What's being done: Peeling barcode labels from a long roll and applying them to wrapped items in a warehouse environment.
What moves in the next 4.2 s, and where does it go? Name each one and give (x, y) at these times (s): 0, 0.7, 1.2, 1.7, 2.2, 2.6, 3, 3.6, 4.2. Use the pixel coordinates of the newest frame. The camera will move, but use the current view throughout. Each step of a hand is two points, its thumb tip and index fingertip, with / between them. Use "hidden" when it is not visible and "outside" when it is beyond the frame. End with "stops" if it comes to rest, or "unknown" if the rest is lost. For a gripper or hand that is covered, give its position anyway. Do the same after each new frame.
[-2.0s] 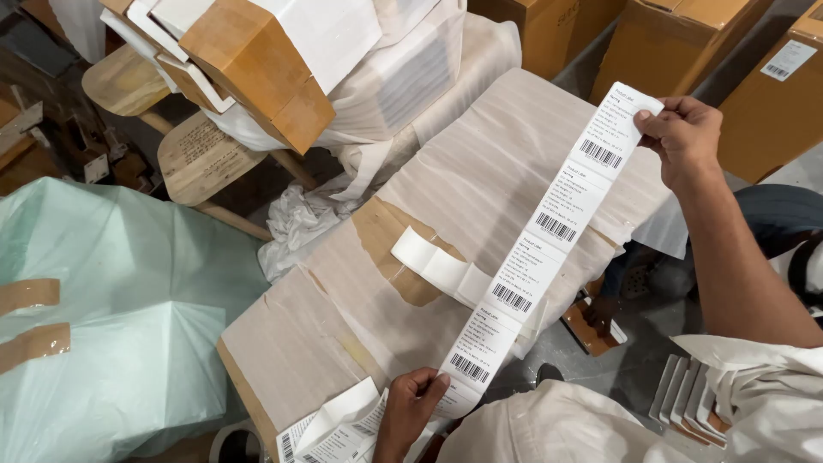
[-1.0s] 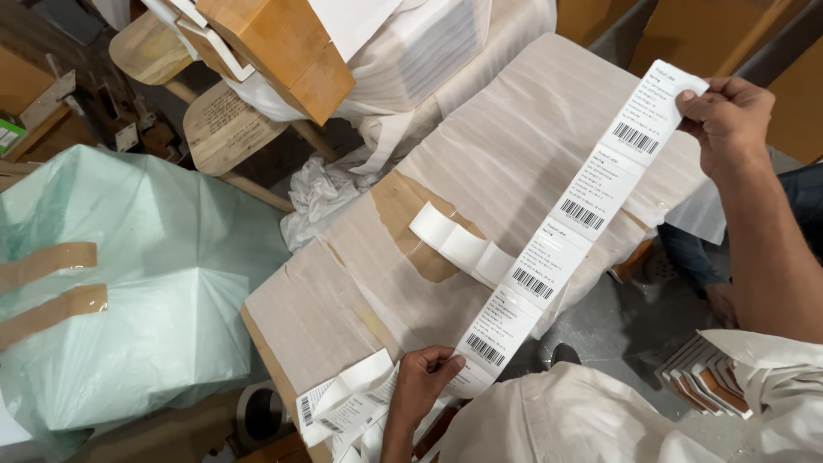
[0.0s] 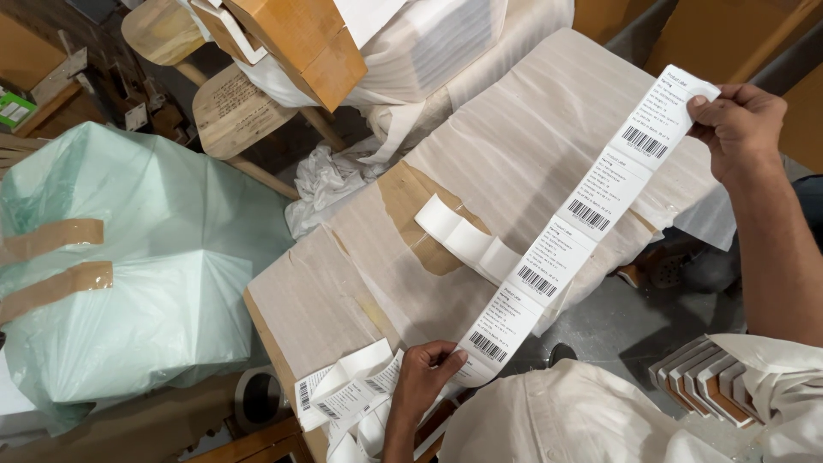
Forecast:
long barcode label strip: (472, 374) (479, 378) (475, 394) (469, 382) (474, 381) (481, 378) (488, 377) (406, 358) (458, 357)
short barcode label strip: (588, 216) (520, 282) (501, 373) (501, 359) (505, 360) (514, 359) (517, 361) (505, 276) (365, 139)
left hand: (464, 355)/(466, 352) (472, 356)/(474, 356) (480, 369)/(477, 362) (475, 349)/(467, 349) (480, 348)/(476, 354) (481, 345)/(474, 350) (481, 350)/(476, 348) (400, 334)/(403, 334) (460, 324)/(460, 304)
right hand: (696, 92)/(699, 94) (542, 221)/(540, 206) (484, 363)/(476, 351) (479, 349)/(479, 343) (501, 338)/(486, 339) (494, 334)/(488, 338) (507, 338)/(496, 341) (487, 252)/(495, 253) (349, 121)/(350, 122)

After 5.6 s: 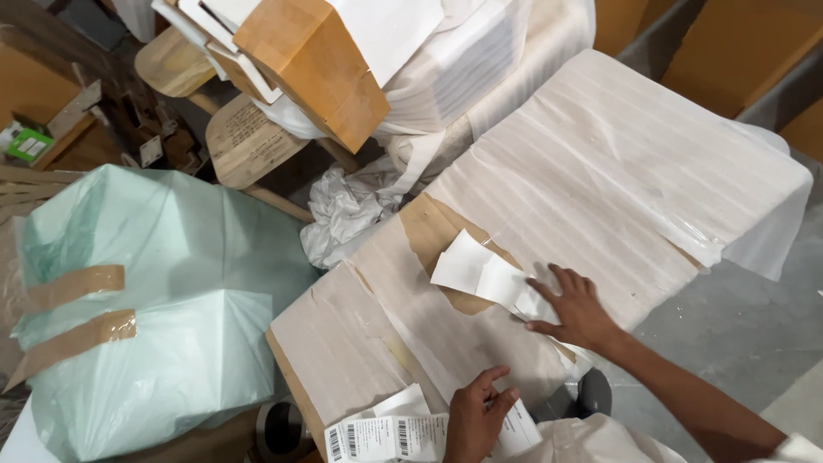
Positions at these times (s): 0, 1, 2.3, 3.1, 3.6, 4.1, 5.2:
long barcode label strip: (517, 427) (469, 379) (535, 421) (548, 421) (539, 462) (526, 461) (541, 458)
short barcode label strip: hidden hidden (687, 228) (650, 258) (545, 385) (559, 433) (552, 379)
left hand: (516, 391)/(507, 371) (461, 367)/(432, 342) (538, 400)/(541, 394) (547, 402)/(547, 402) (533, 431)/(533, 424) (529, 432)/(523, 427) (542, 417)/(537, 419)
right hand: (526, 327)/(529, 277) (469, 398)/(456, 368) outside (763, 123)/(784, 90) (546, 377)/(508, 341) (529, 430)/(528, 418) (561, 406)/(553, 409)

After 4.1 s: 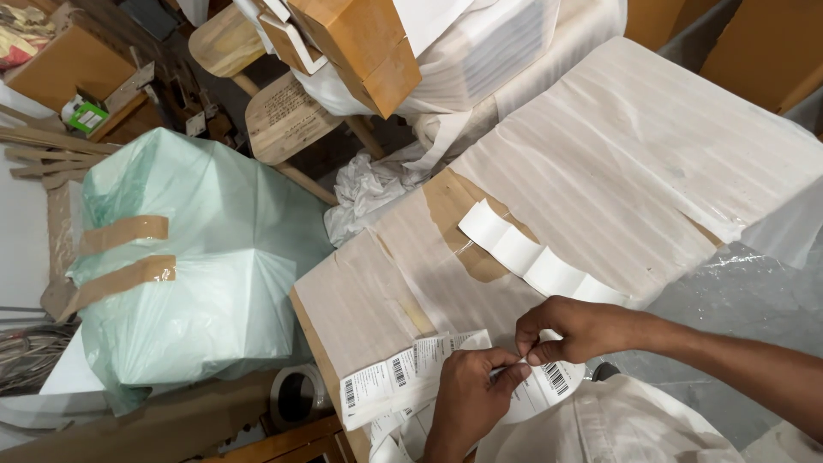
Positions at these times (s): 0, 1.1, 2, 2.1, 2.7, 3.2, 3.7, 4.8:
long barcode label strip: (525, 396) (539, 394) (529, 391) (530, 390) (503, 370) (501, 374) (542, 351) (512, 292)
short barcode label strip: (558, 373) (556, 320) (563, 351) (564, 350) (492, 215) (431, 161) (545, 258) (536, 248)
left hand: (530, 369)/(524, 367) (543, 354)/(538, 355) (535, 379)/(531, 365) (527, 378)/(524, 364) (498, 362)/(492, 344) (495, 363)/(489, 348) (556, 335)/(537, 276) (509, 267)/(485, 233)
right hand: (529, 368)/(530, 360) (562, 353)/(554, 354) (565, 365)/(563, 357) (562, 366)/(574, 354) (464, 175)/(479, 180) (446, 120)/(450, 120) (602, 316)/(596, 312) (618, 320)/(607, 310)

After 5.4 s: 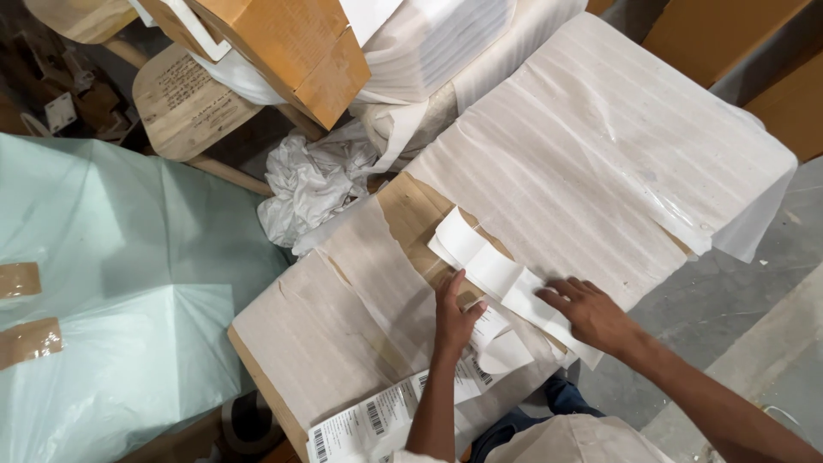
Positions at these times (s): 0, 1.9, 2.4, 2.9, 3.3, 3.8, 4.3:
long barcode label strip: (494, 337) (541, 429) (551, 442) (565, 448) outside (551, 460) (611, 455)
short barcode label strip: (512, 283) (553, 311) stops
short barcode label strip: hidden (709, 224) (733, 234) (705, 261) (682, 309) (643, 415) (664, 435)
left hand: (486, 306)/(464, 269) (538, 416)/(536, 400) (544, 423)/(542, 413) (566, 439)/(559, 435) (587, 449)/(575, 441) (560, 438)/(551, 427) (606, 429)/(596, 408)

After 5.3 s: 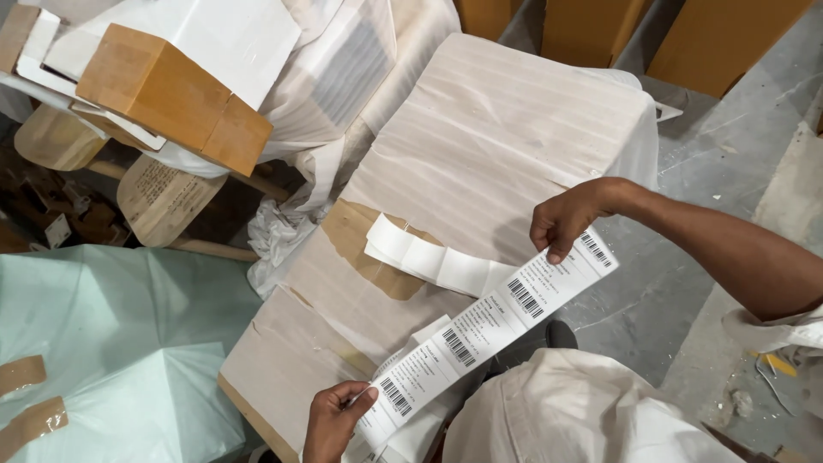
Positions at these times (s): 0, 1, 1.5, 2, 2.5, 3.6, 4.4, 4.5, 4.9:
long barcode label strip: (378, 427) (458, 412) (463, 396) (469, 387) (487, 392) (487, 390) (434, 389) stops
short barcode label strip: (495, 322) (479, 395) (482, 378) (487, 370) (504, 375) (526, 364) (432, 257) (406, 240) (297, 183)
left hand: (376, 391)/(378, 392) (453, 384)/(452, 376) (457, 366)/(453, 361) (463, 356)/(459, 359) (475, 356)/(474, 362) (488, 381)/(481, 365) (433, 381)/(419, 348) (442, 381)/(424, 343) (447, 385)/(419, 336)
right hand: (554, 265)/(555, 261) (460, 381)/(462, 373) (464, 364)/(464, 361) (477, 343)/(475, 350) (499, 345)/(492, 352) (523, 357)/(528, 350) (418, 226)/(424, 226) (372, 200)/(374, 198) (281, 127)/(274, 122)

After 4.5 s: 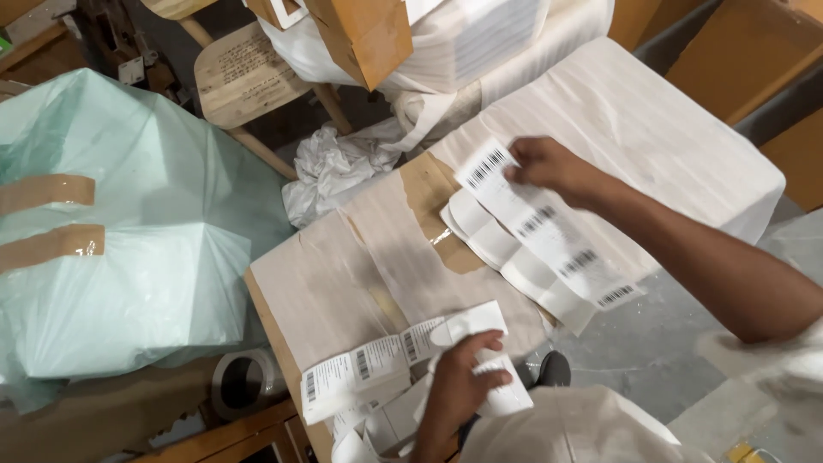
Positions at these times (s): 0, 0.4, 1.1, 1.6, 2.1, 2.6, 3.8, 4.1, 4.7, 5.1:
long barcode label strip: (502, 386) (496, 389) (525, 349) (516, 342) (539, 322) (632, 239) (691, 215) (671, 242) (577, 406) (593, 398)
short barcode label strip: (540, 229) (429, 116) (523, 250) (531, 240) (538, 245) (586, 266) stops
left hand: (508, 380)/(498, 335) (510, 386)/(489, 326) (541, 341)/(537, 278) (529, 328)/(527, 281) (544, 312)/(511, 274) (570, 353)/(567, 330) (574, 372)/(574, 367) (547, 379)/(544, 375) (559, 401)/(542, 393) (573, 382)/(563, 376)
right hand: (507, 173)/(505, 172) (451, 59)/(444, 50) (588, 319)/(575, 313) (596, 296)/(573, 279) (578, 315)/(558, 289) (714, 142)/(713, 128) unknown

